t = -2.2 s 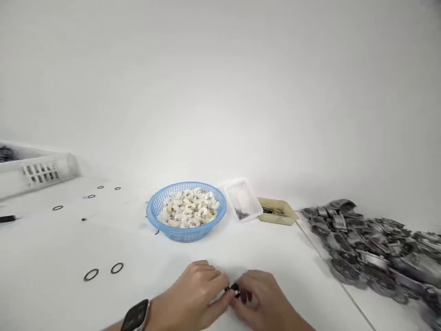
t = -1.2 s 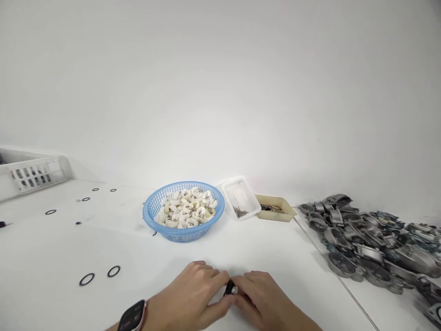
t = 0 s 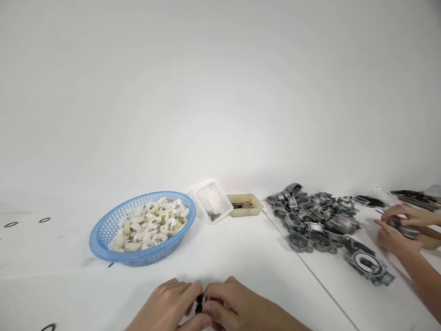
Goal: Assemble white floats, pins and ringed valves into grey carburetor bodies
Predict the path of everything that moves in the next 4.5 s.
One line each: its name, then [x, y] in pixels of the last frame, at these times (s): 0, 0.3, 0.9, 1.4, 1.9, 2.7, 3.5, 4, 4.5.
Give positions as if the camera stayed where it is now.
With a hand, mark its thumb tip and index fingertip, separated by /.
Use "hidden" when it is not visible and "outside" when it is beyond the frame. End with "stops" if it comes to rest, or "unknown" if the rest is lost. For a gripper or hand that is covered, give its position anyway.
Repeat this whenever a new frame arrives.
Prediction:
small black ringed valve: [200, 303] [200, 310] [202, 312] [202, 316] [202, 309] [202, 310] [201, 311] [204, 304] [204, 305]
left hand: [206, 311]/[196, 318] [210, 326]/[196, 317] outside/[198, 316] outside/[201, 314] [212, 325]/[200, 318] [210, 325]/[192, 319] [212, 327]/[195, 323] [212, 321]/[213, 304] [212, 322]/[208, 309]
right hand: [207, 305]/[218, 327] [209, 305]/outside [206, 296]/[209, 325] [202, 302]/[214, 327] [203, 295]/[208, 323] [209, 298]/[211, 308] [214, 309]/[204, 298] [213, 313]/[198, 290] [213, 310]/[202, 284]

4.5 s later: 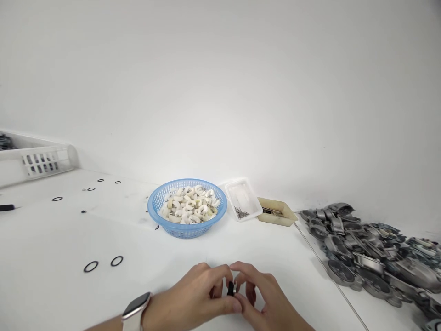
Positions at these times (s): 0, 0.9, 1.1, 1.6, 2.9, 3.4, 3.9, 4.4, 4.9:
small black ringed valve: [231, 289] [233, 290] [234, 292] [233, 293] [233, 296] [232, 302] [231, 301] [226, 319] [233, 313]
left hand: [238, 306]/[234, 294] [241, 310]/[240, 291] [241, 313]/[238, 296] [240, 314]/[237, 296] [239, 318]/[231, 302] outside/[230, 304] [235, 327]/[229, 295] [231, 307]/[223, 305] [220, 290]/[220, 292]
right hand: [238, 297]/[230, 270] [241, 295]/[232, 270] [241, 298]/[233, 271] [241, 299]/[231, 270] [241, 304]/[231, 265] [244, 315]/[228, 272] [242, 311]/[226, 270] [241, 300]/[225, 277] outside/[235, 312]

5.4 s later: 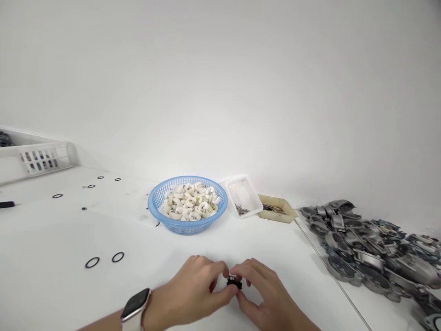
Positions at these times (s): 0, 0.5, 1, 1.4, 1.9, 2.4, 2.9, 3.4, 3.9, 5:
small black ringed valve: [234, 282] [233, 276] [234, 271] [239, 276] [236, 278] [236, 278] [234, 277] [246, 262] [248, 266] [245, 266]
grey carburetor body: hidden hidden hidden hidden [154, 234] [154, 234] [154, 234] [154, 234] [148, 239] [143, 238]
left hand: [229, 284]/[220, 289] [227, 286]/[236, 276] [233, 278]/[240, 269] [233, 287]/[241, 272] [228, 284]/[240, 277] [230, 284]/[239, 276] [227, 285]/[236, 275] [160, 210]/[143, 227] [160, 234]/[149, 227] [150, 222]/[139, 236]
right hand: [243, 288]/[230, 280] [250, 289]/[237, 270] [244, 278]/[239, 260] [245, 264]/[242, 249] [243, 267]/[239, 251] [244, 265]/[239, 252] [242, 266]/[237, 252] [250, 271]/[236, 248] [254, 271]/[237, 249] [250, 274]/[232, 254]

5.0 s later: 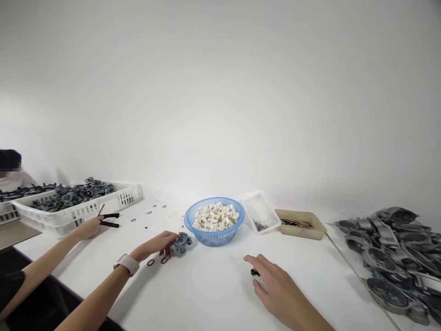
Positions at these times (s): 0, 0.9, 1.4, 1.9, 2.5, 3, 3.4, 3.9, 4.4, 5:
grey carburetor body: [180, 245] [181, 243] [187, 263] [222, 280] [229, 277] [229, 277] [229, 277] [229, 277] [224, 276] [226, 280]
white plastic float: hidden hidden hidden hidden hidden [221, 215] [226, 247] [227, 272] [223, 270] [230, 285]
left hand: [183, 233]/[178, 245] [178, 251]/[184, 237] [187, 276]/[193, 258] [224, 304]/[229, 273] [218, 219]/[218, 216] [226, 219]/[225, 215] [228, 241]/[232, 250] [230, 279]/[236, 266] [225, 287]/[234, 271] [230, 309]/[240, 273]
right hand: [260, 279]/[244, 261] [257, 273]/[249, 262] [259, 271]/[252, 262] [257, 276]/[248, 263] [262, 277]/[243, 263] [260, 277]/[243, 261] [259, 277]/[244, 264] [259, 274]/[246, 265] [262, 270]/[252, 262] [263, 226]/[259, 224]

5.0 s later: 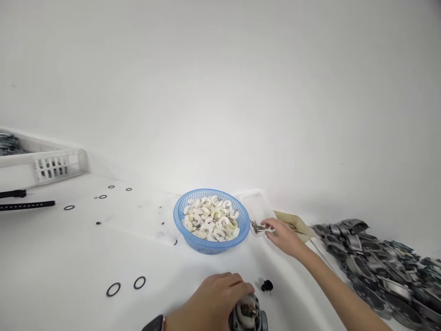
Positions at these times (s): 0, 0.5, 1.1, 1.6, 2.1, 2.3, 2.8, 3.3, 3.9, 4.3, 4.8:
grey carburetor body: [247, 315] [247, 313] [248, 311] [248, 310] [247, 310] [247, 310] [250, 315] [259, 314] [261, 316] stops
white plastic float: [243, 314] [245, 315] [245, 312] [246, 311] [244, 311] [244, 311] [242, 307] [245, 303] stops
thin metal pin: hidden hidden hidden hidden hidden hidden [267, 279] [257, 295] stops
left hand: outside/[255, 296] outside/[251, 294] [247, 329]/[249, 294] [246, 321]/[248, 296] [245, 327]/[248, 294] [243, 327]/[249, 294] [244, 322]/[249, 307] [249, 317]/[251, 300] [253, 314]/[251, 301] stops
right hand: [268, 231]/[261, 227] [252, 228]/[253, 223] [253, 227]/[255, 222] [251, 224]/[252, 219] [256, 220]/[256, 216] [254, 218]/[256, 215] [265, 268]/[262, 249] [257, 284]/[254, 263] [261, 285]/[255, 259] [258, 284]/[252, 261] [258, 286]/[251, 260]

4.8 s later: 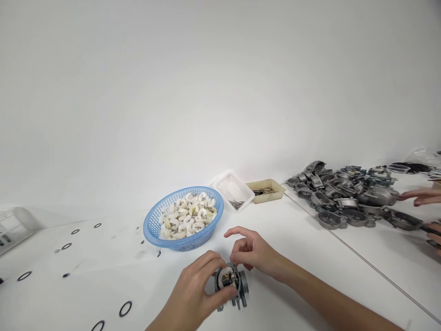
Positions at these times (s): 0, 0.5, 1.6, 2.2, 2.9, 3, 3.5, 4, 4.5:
grey carburetor body: [231, 285] [231, 285] [230, 283] [230, 284] [230, 282] [230, 282] [230, 282] [231, 287] [286, 252]
white plastic float: [225, 278] [225, 277] [225, 275] [225, 276] [226, 279] [226, 279] [225, 279] [227, 281] [287, 248]
left hand: [232, 285]/[230, 275] [231, 285]/[230, 273] [233, 284]/[230, 273] [233, 284]/[230, 271] [230, 295]/[234, 270] [231, 296]/[233, 269] [232, 299]/[234, 269] [205, 250]/[208, 240] [198, 251]/[207, 244]
right hand: [230, 259]/[224, 239] [231, 260]/[223, 247] [243, 285]/[223, 253] [243, 286]/[224, 253] [244, 286]/[224, 253] [244, 286]/[223, 254] [244, 286]/[224, 254] [229, 328]/[214, 265] [283, 269]/[272, 229]

